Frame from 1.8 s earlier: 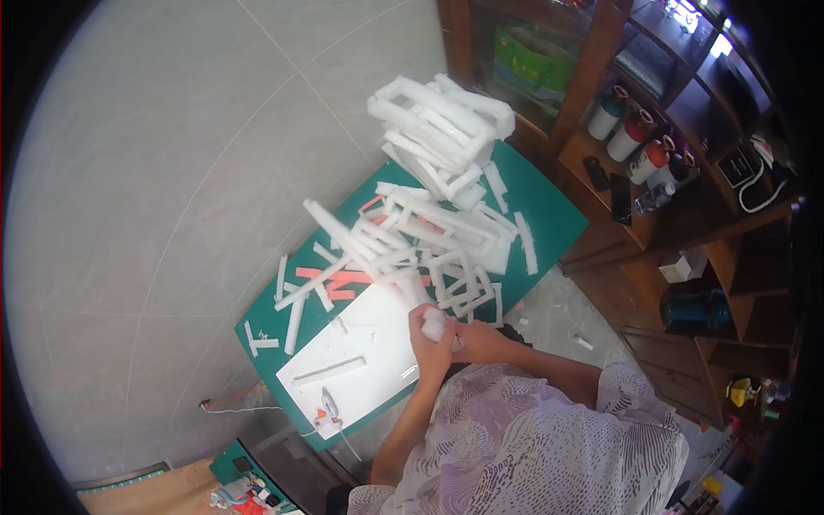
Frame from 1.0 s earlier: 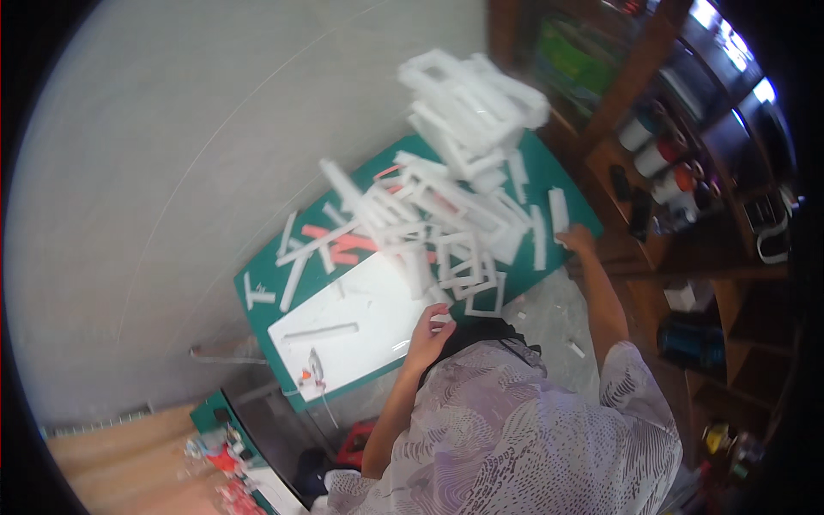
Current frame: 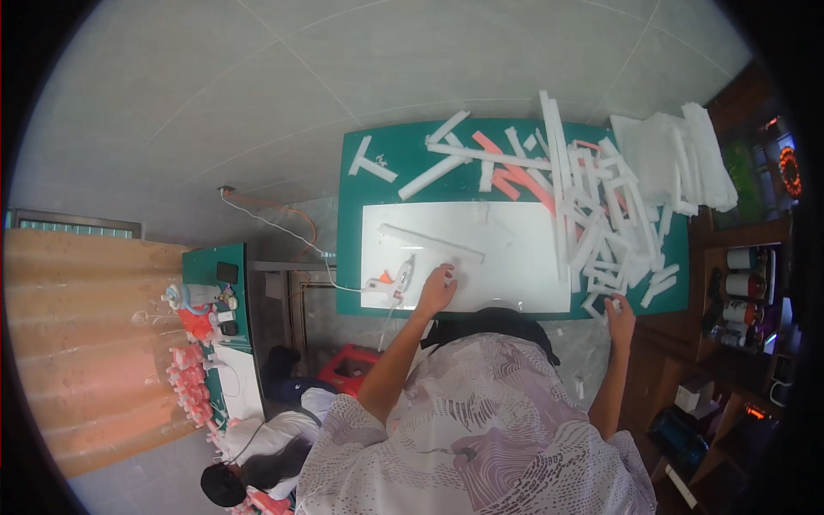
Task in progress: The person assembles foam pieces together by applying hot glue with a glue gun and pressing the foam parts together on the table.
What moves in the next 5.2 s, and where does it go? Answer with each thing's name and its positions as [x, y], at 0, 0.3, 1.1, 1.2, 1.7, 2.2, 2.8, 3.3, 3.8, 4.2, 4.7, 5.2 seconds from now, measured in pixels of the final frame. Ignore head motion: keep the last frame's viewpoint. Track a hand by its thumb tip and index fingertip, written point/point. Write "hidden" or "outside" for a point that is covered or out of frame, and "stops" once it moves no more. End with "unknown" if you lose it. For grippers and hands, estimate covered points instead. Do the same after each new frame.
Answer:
long white foam strip: [431, 242] [431, 242] [434, 243] [453, 236] [479, 263] [473, 247] [478, 244] [465, 243] [441, 248] [447, 244] [444, 243] [456, 244]
white hot glue gun: [402, 278] [402, 278] [402, 278] [402, 278] [402, 278] [402, 278] [403, 276] [403, 278] [401, 276] [386, 247] [426, 274] [436, 274]
small white foam block: [615, 304] [520, 297] [514, 298] [524, 304] [541, 283] [536, 276] stops
left hand: [455, 282]/[452, 268] [439, 283]/[441, 269] [447, 250]/[454, 244] [458, 250]/[465, 245] [480, 286]/[490, 274] [472, 297]/[471, 277] [411, 289]/[409, 278] [384, 287]/[389, 269] [385, 298]/[388, 281] [383, 274]/[386, 260] [408, 284]/[416, 274] [414, 283]/[422, 274]
right hand: [607, 302]/[614, 297] [519, 310]/[526, 293] [505, 301]/[515, 296] [513, 305]/[522, 301] [531, 283]/[537, 273] [518, 290]/[528, 265] [516, 291]/[519, 276] [502, 274]/[498, 258] [485, 266]/[477, 255] [483, 267]/[477, 252] [482, 264]/[476, 250] [500, 274]/[504, 259]

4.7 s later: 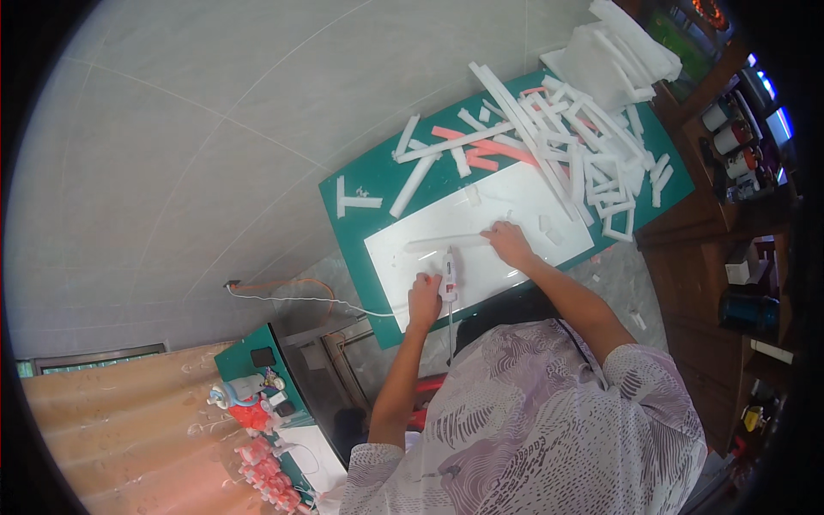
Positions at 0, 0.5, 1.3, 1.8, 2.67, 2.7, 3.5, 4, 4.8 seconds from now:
left hand: [436, 293]/[439, 280] [441, 289]/[445, 278] [444, 280]/[445, 275] [444, 283]/[447, 275] [440, 285]/[441, 280] [440, 285]/[441, 280] [439, 288]/[443, 279] [427, 305]/[430, 292] [433, 310]/[437, 296]
right hand: [495, 244]/[484, 234] [515, 245]/[512, 229] [511, 242]/[508, 232] [512, 243]/[509, 232] [508, 245]/[505, 229] [506, 245]/[503, 229] [505, 246]/[500, 234] [508, 243]/[507, 230] [515, 242]/[515, 230]

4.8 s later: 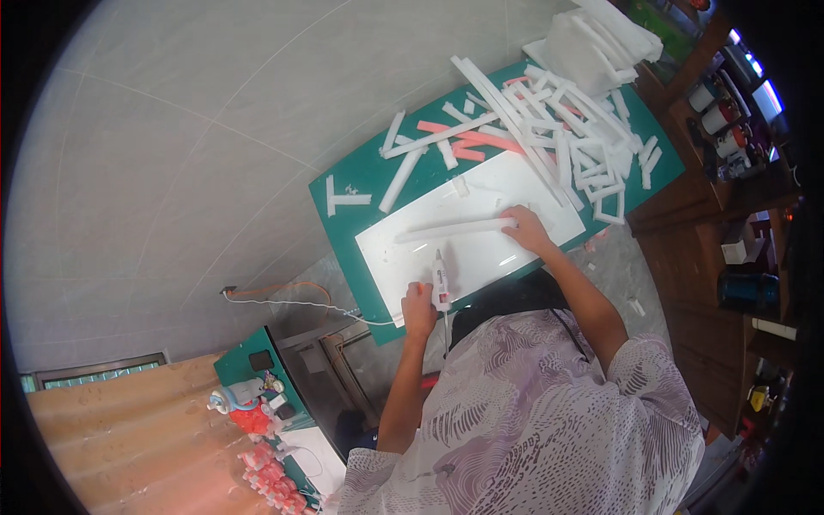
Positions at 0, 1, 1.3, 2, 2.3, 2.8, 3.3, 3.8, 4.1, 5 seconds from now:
long white foam strip: [456, 229] [464, 244] [456, 239] [457, 230] [456, 229] [454, 231] [455, 230] [450, 224] [452, 231] [453, 230]
white hot glue gun: [439, 282] [437, 286] [430, 288] [433, 293] [436, 290] [444, 280] [452, 271] [446, 275] [454, 264] [455, 265]
left hand: [427, 304]/[430, 289] [425, 306]/[427, 293] [419, 310]/[422, 297] [423, 312]/[424, 301] [424, 311]/[426, 298] [428, 299]/[432, 287] [434, 289]/[438, 279] [431, 295]/[435, 280] [436, 284]/[440, 272] [437, 282]/[442, 272]

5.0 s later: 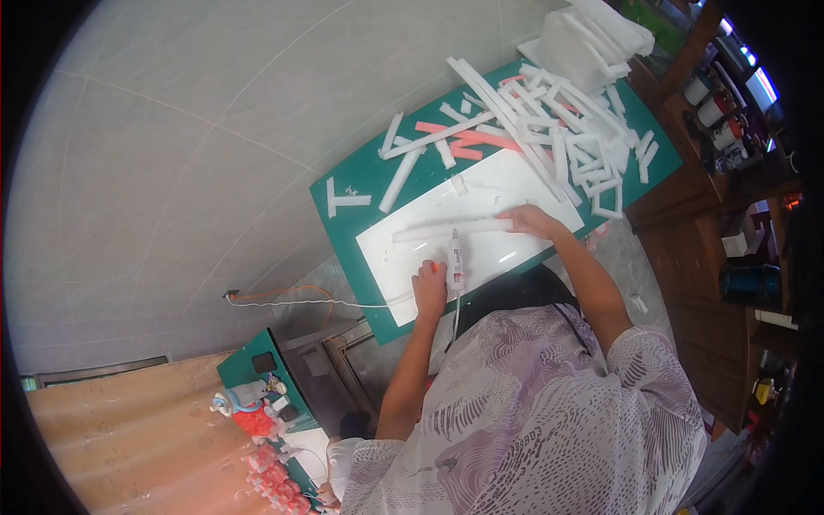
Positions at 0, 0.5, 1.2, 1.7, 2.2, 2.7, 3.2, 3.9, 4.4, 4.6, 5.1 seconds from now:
long white foam strip: [452, 229] [451, 232] [442, 235] [448, 240] stops
right hand: [510, 229]/[499, 221] [509, 227]/[497, 221] [496, 236]/[489, 226] [496, 239]/[491, 229] [498, 239]/[492, 230] [498, 239]/[491, 230] [497, 241]/[491, 231] [496, 243]/[491, 232] [496, 243]/[490, 231] [498, 240]/[491, 231] [511, 242]/[506, 222]

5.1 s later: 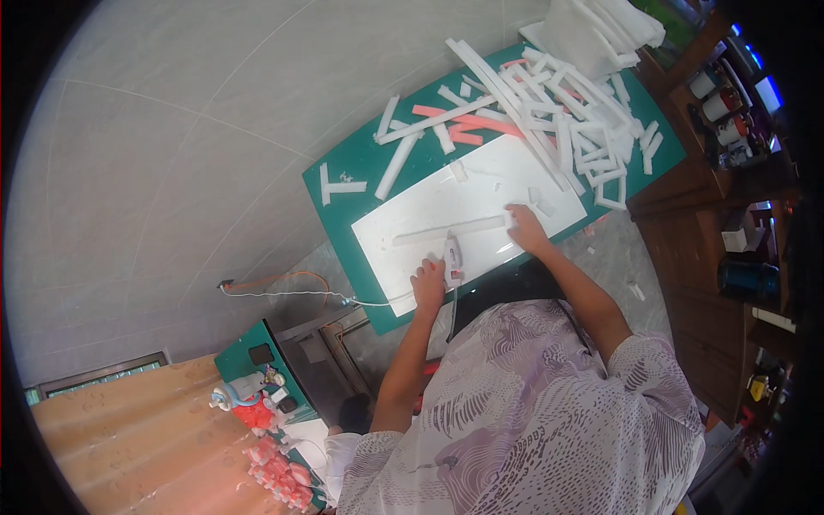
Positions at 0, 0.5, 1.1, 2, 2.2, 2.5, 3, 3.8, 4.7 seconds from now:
right hand: [511, 230]/[507, 209] [499, 230]/[495, 219] [499, 230]/[496, 220] [497, 228]/[494, 219] [497, 223]/[494, 216] [496, 220]/[495, 217] [489, 230]/[481, 218] [488, 223]/[481, 215] [491, 220]/[481, 214]

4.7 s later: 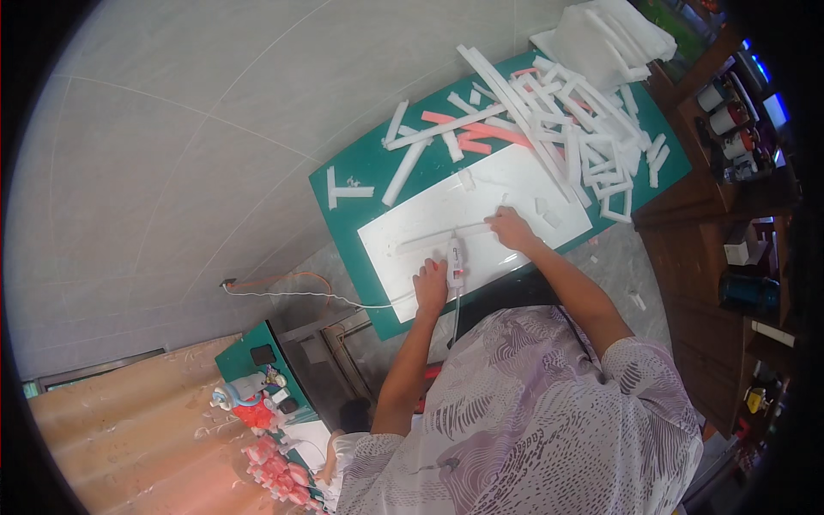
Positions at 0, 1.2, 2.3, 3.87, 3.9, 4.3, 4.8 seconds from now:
white hot glue gun: [456, 261] [457, 258] [457, 256] [458, 257] [458, 257] [453, 265] [440, 274]

